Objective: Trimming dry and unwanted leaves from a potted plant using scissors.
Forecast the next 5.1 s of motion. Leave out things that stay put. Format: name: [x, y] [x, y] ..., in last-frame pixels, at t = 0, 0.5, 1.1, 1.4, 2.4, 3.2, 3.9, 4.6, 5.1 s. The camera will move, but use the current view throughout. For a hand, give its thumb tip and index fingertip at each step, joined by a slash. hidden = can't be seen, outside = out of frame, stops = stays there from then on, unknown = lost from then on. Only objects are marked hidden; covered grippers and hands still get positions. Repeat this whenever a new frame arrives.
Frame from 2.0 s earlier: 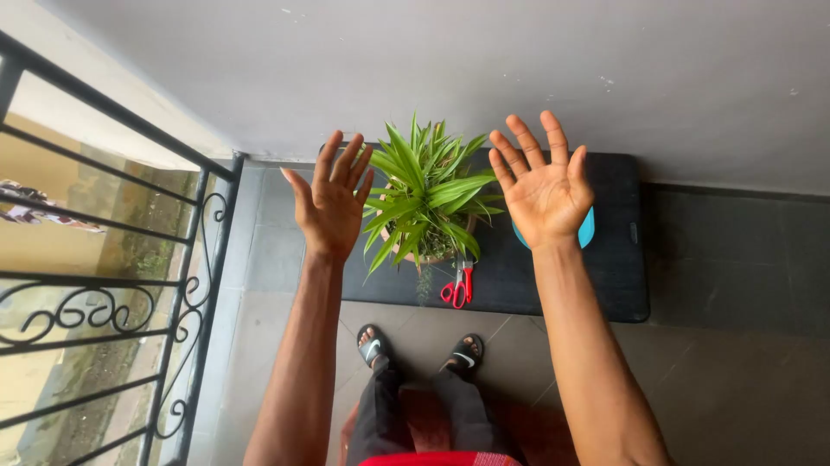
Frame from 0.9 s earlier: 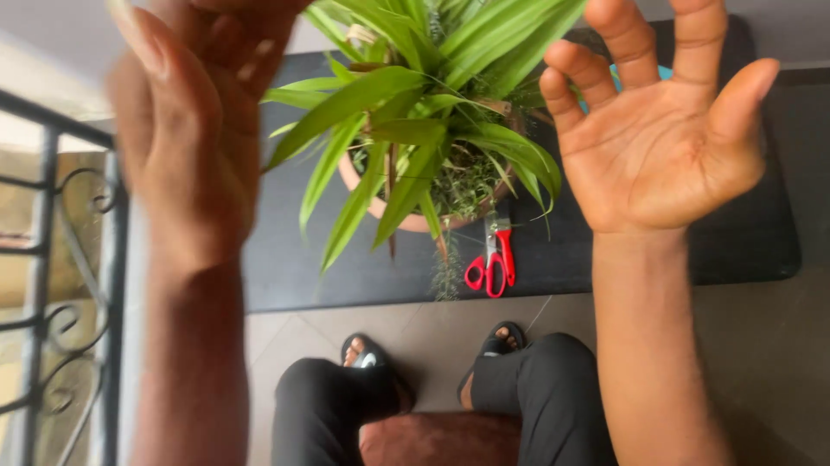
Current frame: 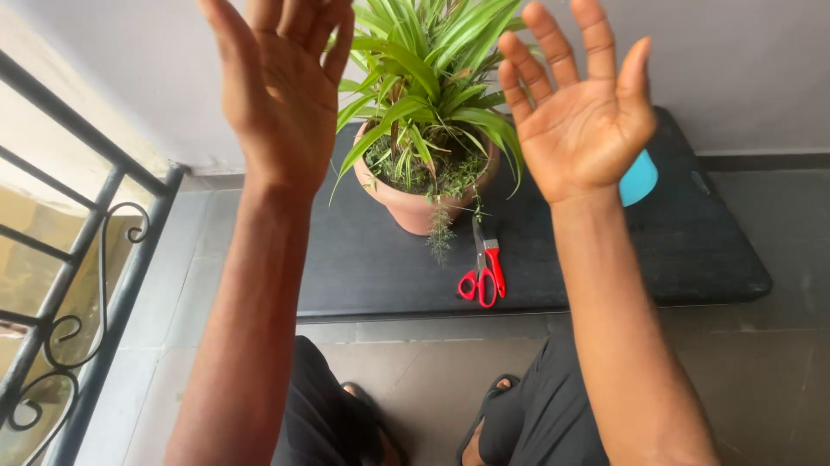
left hand: [203, 21]/outside [216, 114]/[307, 44] [369, 204]/[389, 187] [388, 224]/[404, 223] [396, 193]/[400, 197] [400, 193]/[403, 196] [406, 203]/[403, 191] stops
right hand: [647, 55]/[580, 17] [595, 88]/[535, 49] [504, 164]/[491, 156] [468, 207]/[467, 208] [425, 205]/[423, 194] [426, 192]/[429, 189] [420, 186]/[424, 189] [423, 183]/[423, 186] [442, 184]/[434, 180]

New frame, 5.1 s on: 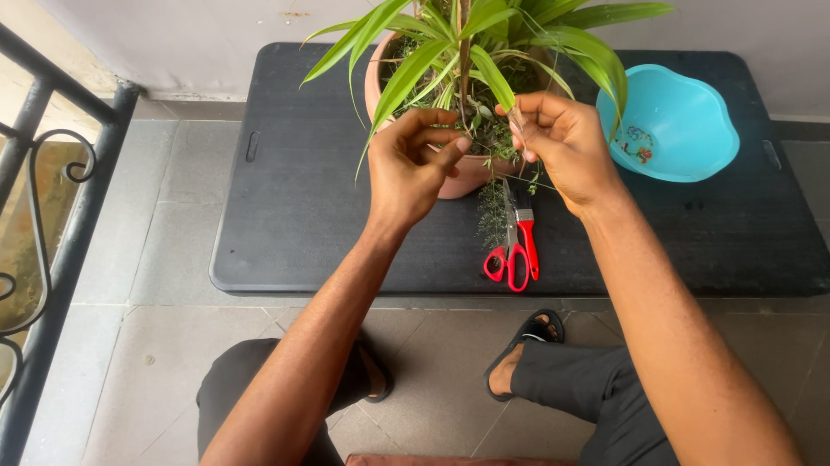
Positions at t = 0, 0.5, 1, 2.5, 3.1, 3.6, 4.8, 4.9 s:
left hand: [465, 143]/[453, 119] [465, 145]/[453, 116] [460, 145]/[447, 115] [438, 137]/[428, 130] [437, 137]/[428, 129] [438, 136]/[430, 130] [439, 140]/[431, 134] [443, 141]/[435, 137]
right hand: [513, 120]/[501, 111] [515, 145]/[515, 138] [473, 133]/[473, 121] [472, 132]/[473, 129] [477, 120]/[486, 126] [460, 130]/[472, 116] [471, 129]/[480, 134] [474, 131]/[482, 130]

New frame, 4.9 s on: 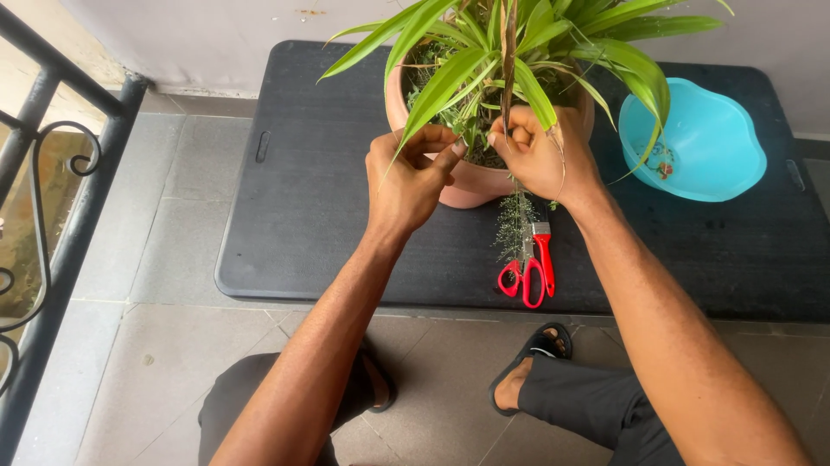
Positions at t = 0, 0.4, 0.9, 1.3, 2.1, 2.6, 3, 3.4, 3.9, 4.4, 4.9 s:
small green weed sprig: hidden [479, 144] [490, 136] [524, 153] [540, 158] [552, 155] [568, 150] [593, 130] [597, 123] [617, 108] [621, 112]
left hand: [461, 144]/[452, 140] [474, 151]/[463, 153] [465, 155]/[455, 153] [470, 148]/[458, 148] [480, 145]/[470, 142] [490, 150]/[479, 150] [499, 154]/[489, 152] [479, 142]/[471, 136] [463, 161]/[452, 153] [562, 120]/[544, 97] [604, 174]/[542, 87]
right hand: [491, 136]/[498, 135] [488, 152]/[491, 143] [503, 129]/[506, 126] [520, 121]/[524, 128] [537, 124]/[533, 121] [562, 111]/[558, 108] [586, 101]/[582, 105] [626, 90]/[622, 100] [663, 69]/[650, 71] [687, 28]/[674, 35] [686, 25]/[673, 32]

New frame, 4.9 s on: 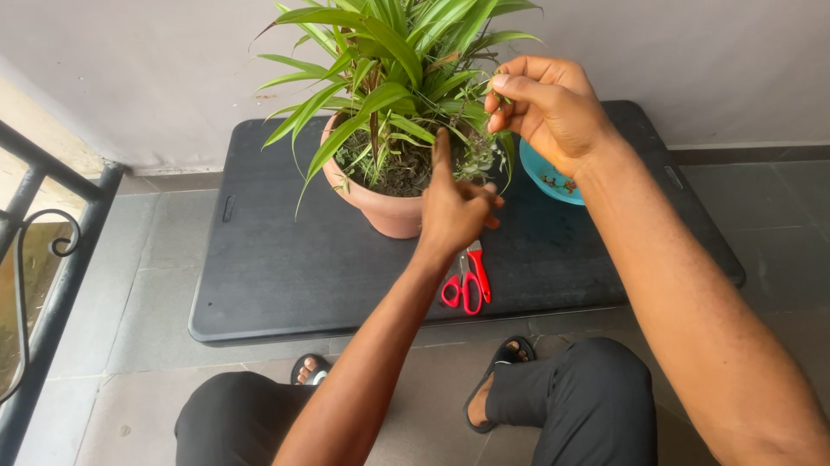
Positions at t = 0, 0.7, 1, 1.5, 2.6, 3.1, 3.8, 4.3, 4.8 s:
small green weed sprig: [480, 142] [490, 146] [509, 150] [529, 128] [683, 121] [642, 132] [587, 185] [574, 203] [534, 253]
left hand: [489, 190]/[432, 133] [479, 173]/[474, 166] [495, 181]/[494, 171] [514, 149]/[518, 143] [669, 127]/[667, 139] [630, 132]/[632, 139] [582, 178]/[580, 184] [570, 183]/[563, 188] [532, 198]/[531, 192]
right hand: [501, 79]/[495, 85] [528, 80]/[523, 85] [556, 82]/[550, 88] [593, 92]/[584, 99] [706, 135]/[703, 140] [658, 146]/[655, 149] [600, 190]/[598, 190] [596, 201]/[594, 192] [560, 228]/[565, 220]

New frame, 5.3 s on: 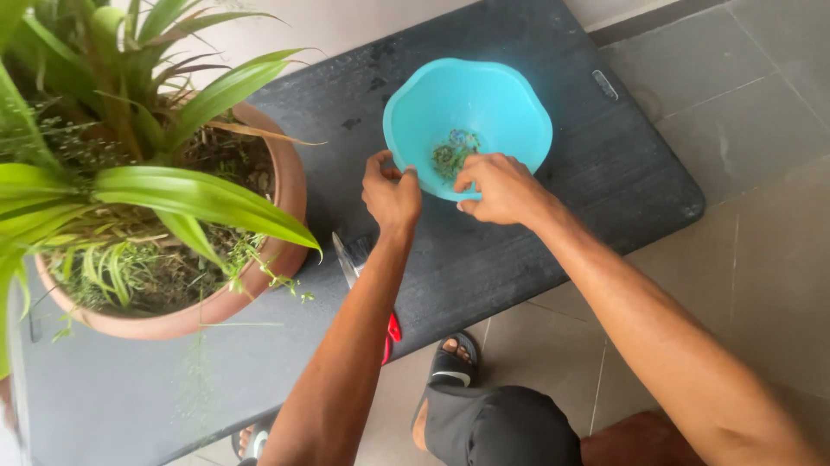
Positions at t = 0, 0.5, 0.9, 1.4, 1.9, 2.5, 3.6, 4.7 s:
red-handled scissors: [357, 285] [357, 285] [357, 285] [357, 285] [384, 304] [386, 310] [342, 290] outside
turquoise plastic bowl: [467, 129] [466, 173] [467, 163] stops
left hand: [410, 169]/[391, 155] [399, 217]/[385, 204] [389, 240]/[388, 234] [360, 326]/[350, 312] [373, 329]/[356, 315] [367, 329]/[362, 326] outside outside
right hand: [462, 207]/[457, 190] [453, 259]/[449, 239] [428, 256]/[416, 247] [382, 318]/[374, 313] [384, 339]/[388, 316] [378, 343]/[395, 317] outside/[264, 287] outside

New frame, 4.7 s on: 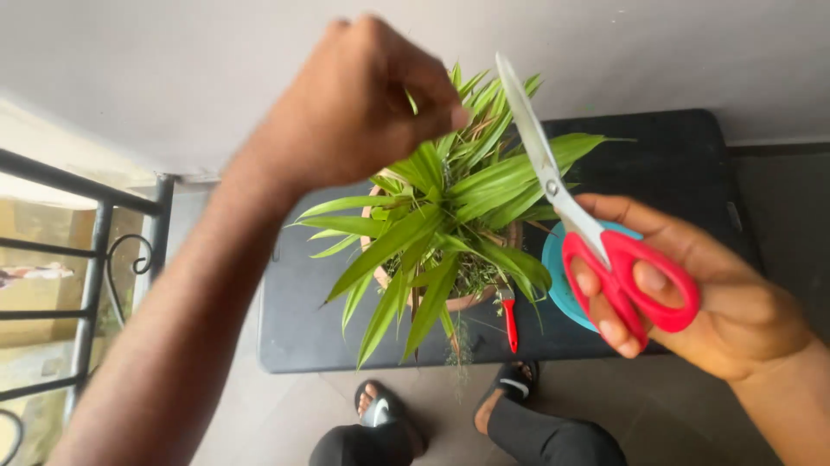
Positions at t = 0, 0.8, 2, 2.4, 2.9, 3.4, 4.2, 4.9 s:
red-handled scissors: [590, 236] [551, 250] [540, 190] [515, 159] [491, 158] [497, 155] [532, 174] [521, 187]
left hand: [464, 113]/[456, 111] [429, 137]/[448, 136] [440, 135]/[450, 114] [428, 107]/[441, 109] [431, 80]/[440, 73] [415, 140]/[422, 142] [410, 136]/[423, 136] [424, 146]/[441, 142]
right hand: [654, 274]/[577, 215] [609, 267]/[533, 250] [617, 196]/[524, 214] [574, 156]/[494, 181] [541, 156]/[474, 183] [551, 160]/[481, 184] [584, 205]/[536, 238] [568, 200]/[522, 223]

